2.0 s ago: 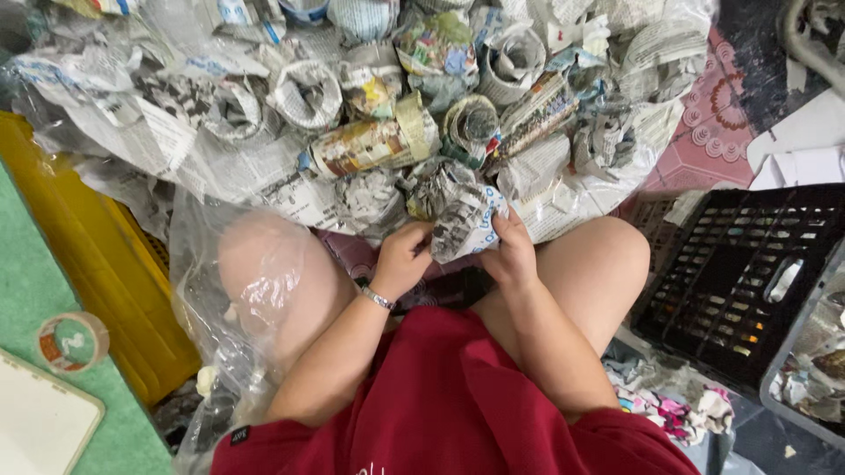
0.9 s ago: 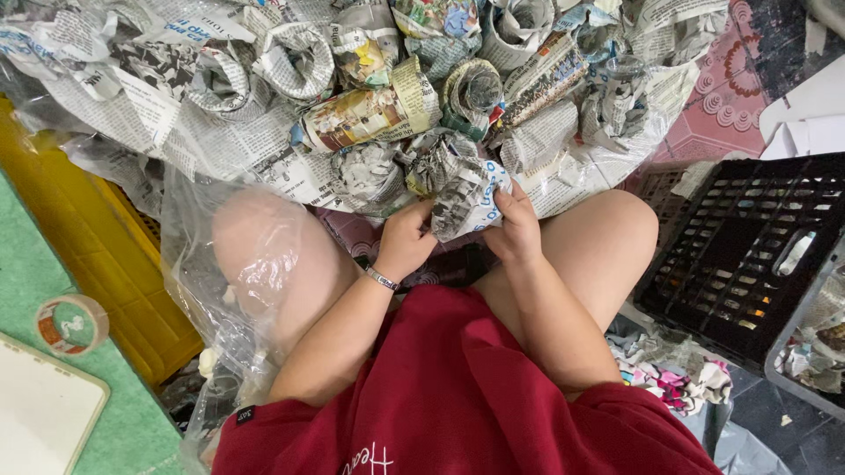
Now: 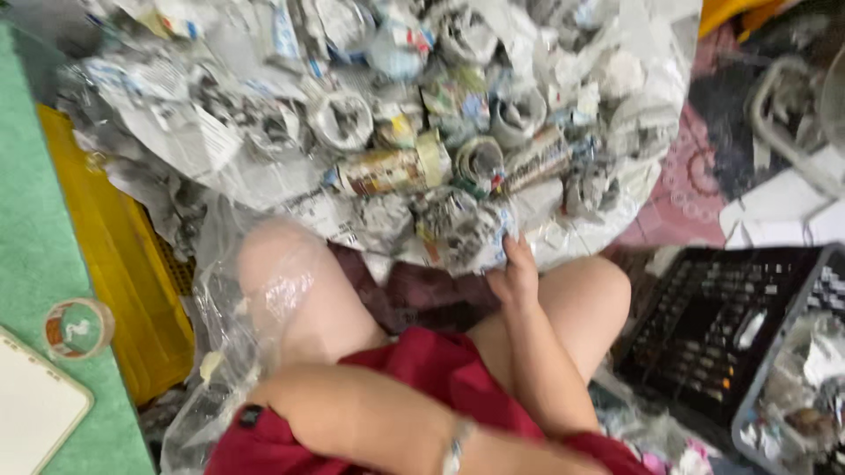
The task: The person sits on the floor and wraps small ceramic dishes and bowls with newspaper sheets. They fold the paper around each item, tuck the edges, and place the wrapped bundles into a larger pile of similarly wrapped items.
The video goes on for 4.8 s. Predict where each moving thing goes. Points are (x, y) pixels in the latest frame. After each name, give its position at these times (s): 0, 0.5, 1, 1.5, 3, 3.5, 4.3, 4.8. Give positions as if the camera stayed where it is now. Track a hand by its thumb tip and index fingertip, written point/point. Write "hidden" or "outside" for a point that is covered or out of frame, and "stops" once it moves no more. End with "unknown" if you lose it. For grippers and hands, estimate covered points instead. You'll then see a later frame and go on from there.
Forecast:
newspaper-wrapped bundle with blue lettering: (478, 237) (611, 136) (586, 53) (559, 73) (566, 65) stops
left hand: outside/(598, 455) (463, 339)/(485, 328) (433, 266)/(438, 260) (443, 268)/(450, 263) (345, 169)/(352, 176) (383, 170)/(386, 185) (394, 170)/(392, 179) (395, 170)/(394, 180)
right hand: (511, 239)/(501, 215) (647, 141)/(641, 128) (598, 48)/(604, 44) (566, 49)/(581, 42) (533, 206)/(536, 200) (507, 190)/(512, 195) (523, 189)/(527, 201) (505, 198)/(519, 194)

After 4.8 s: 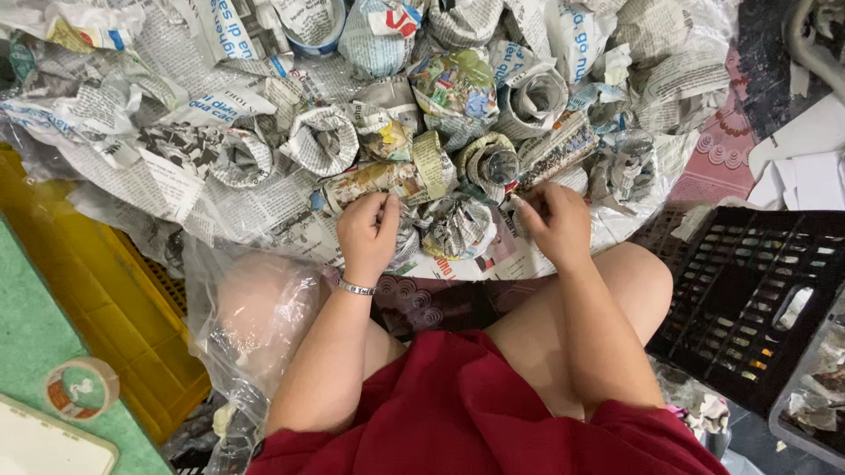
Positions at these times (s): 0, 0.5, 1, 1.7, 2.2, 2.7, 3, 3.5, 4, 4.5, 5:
torn newspaper sheet with blue headline: (248, 29) (248, 29) (248, 29) (248, 29) (248, 29) (248, 29) (248, 29) (248, 29) (248, 29) (248, 29) (268, 24)
left hand: (394, 196)/(394, 206) (393, 197)/(392, 208) (394, 196)/(390, 208) (398, 201)/(394, 207) (396, 206)/(394, 211) (434, 221)/(429, 178) (435, 219)/(430, 176) (435, 217)/(430, 174) (435, 217)/(426, 173) (432, 218)/(424, 175) (411, 206)/(412, 184)
right hand: (517, 205)/(533, 199) (514, 208)/(535, 204) (525, 202)/(533, 202) (431, 97)/(433, 76) (420, 138)/(414, 92) (517, 204)/(538, 164) (513, 194)/(526, 166) (516, 191)/(525, 166) (528, 186)/(541, 161) (533, 39)/outside (350, 1)/outside

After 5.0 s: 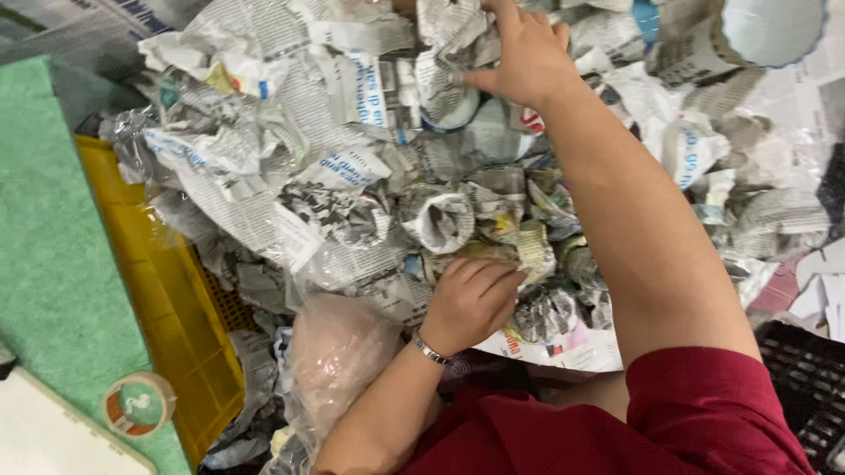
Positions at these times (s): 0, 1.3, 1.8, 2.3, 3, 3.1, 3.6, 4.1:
torn newspaper sheet with blue headline: (389, 86) (581, 207) (606, 323) (649, 319) (670, 318) (673, 319) (660, 327) (629, 307)
clear plastic sheet: (333, 369) (333, 369) (333, 369) (333, 369) (333, 369) (333, 369) (293, 341) (254, 349)
left hand: (513, 293)/(522, 275) (497, 302)/(503, 279) (554, 444)/(566, 409) outside outside outside/(487, 456) (301, 321)/(266, 295) (280, 310)/(278, 292)
right hand: (473, 77)/(491, 6) (658, 189)/(648, 167) (669, 309)/(656, 293) (687, 310)/(678, 293) (695, 307)/(689, 288) (693, 308)/(688, 288) (682, 308)/(679, 289) (673, 308)/(672, 290)

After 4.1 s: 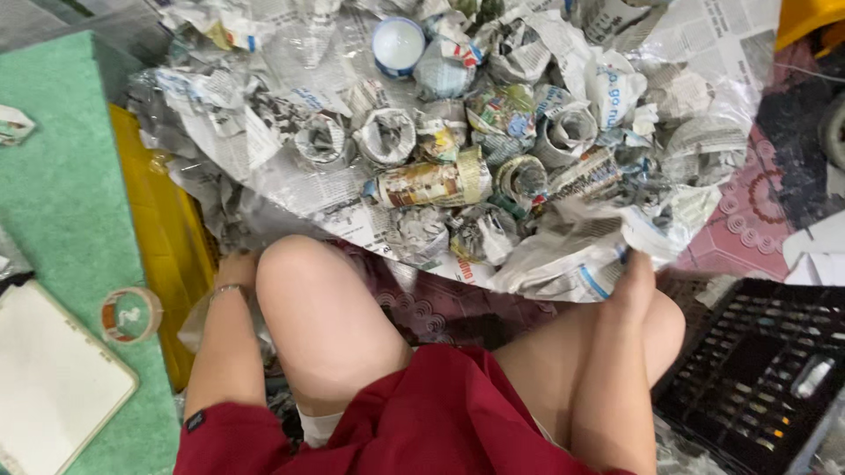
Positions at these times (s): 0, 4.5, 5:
torn newspaper sheet with blue headline: (581, 251) (432, 205) (431, 202)
left hand: (263, 251)/(264, 238) (438, 199)/(428, 179) (441, 201)/(430, 181)

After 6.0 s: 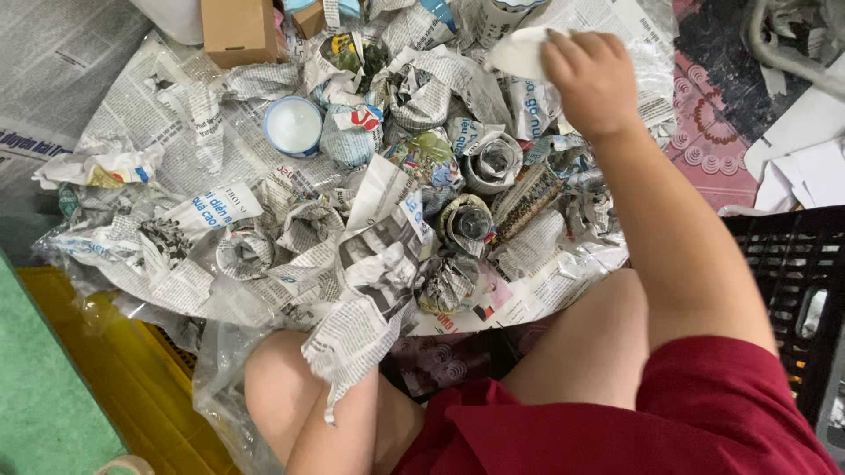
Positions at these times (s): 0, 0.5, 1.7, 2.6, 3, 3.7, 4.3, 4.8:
torn newspaper sheet with blue headline: (374, 274) (435, 263) (401, 226) (378, 245) (376, 236) (382, 244) (360, 249) (392, 242)
white saucer with colorful motifs: (528, 53) (515, 377) (451, 274) (443, 291) (437, 300) (449, 301) (431, 291) (454, 275)
left hand: (390, 265)/(370, 249) (411, 269)/(398, 251) (418, 290)/(422, 276) (378, 296)/(414, 268) (374, 303)/(411, 273) (381, 303)/(421, 273) (365, 303)/(403, 271) (390, 289)/(421, 273)
right hand: (563, 57)/(554, 42) (528, 330)/(513, 317) (493, 291)/(492, 257) (486, 324)/(491, 291) (499, 318)/(499, 304) (477, 322)/(480, 295) (491, 329)/(489, 315) (509, 323)/(515, 316)

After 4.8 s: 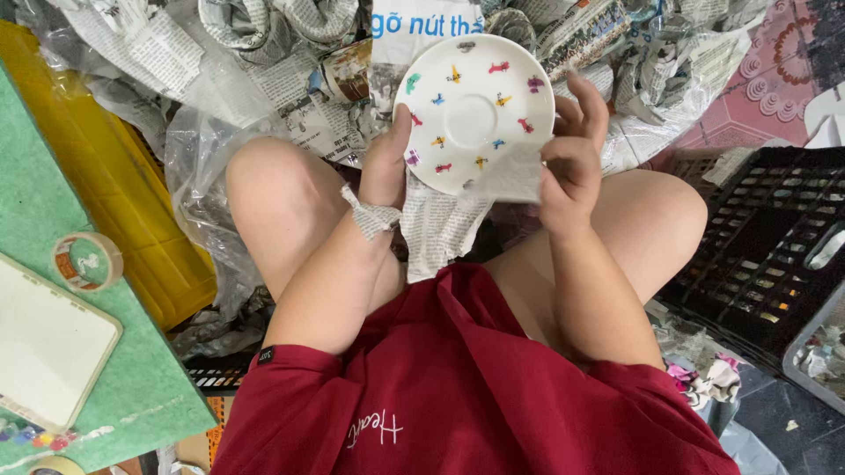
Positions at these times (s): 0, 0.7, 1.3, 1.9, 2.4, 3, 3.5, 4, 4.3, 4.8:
torn newspaper sheet with blue headline: (416, 37) (438, 134) (438, 133) (433, 138) (453, 126) (478, 183) (473, 141) (477, 138) (478, 141) (484, 153)
white saucer with colorful motifs: (473, 116) (486, 118) (477, 120) (467, 122) (472, 171) (471, 162) (478, 145) (486, 143) (487, 148) (499, 158)
left hand: (399, 110)/(436, 110) (470, 177)/(464, 112) (466, 149)/(447, 96) (440, 141)/(438, 114) (446, 178)/(451, 144) (444, 170)/(451, 135) (450, 156)/(438, 83) (451, 157)/(454, 98) (449, 153)/(462, 112) (456, 166)/(463, 124)
right hand: (529, 160)/(537, 153) (505, 136)/(536, 127) (499, 144)/(546, 114) (559, 149)/(572, 104) (538, 136)/(519, 137) (560, 138)/(575, 110) (584, 123)/(592, 95) (537, 142)/(515, 129) (517, 142)/(524, 99) (559, 151)/(543, 98)

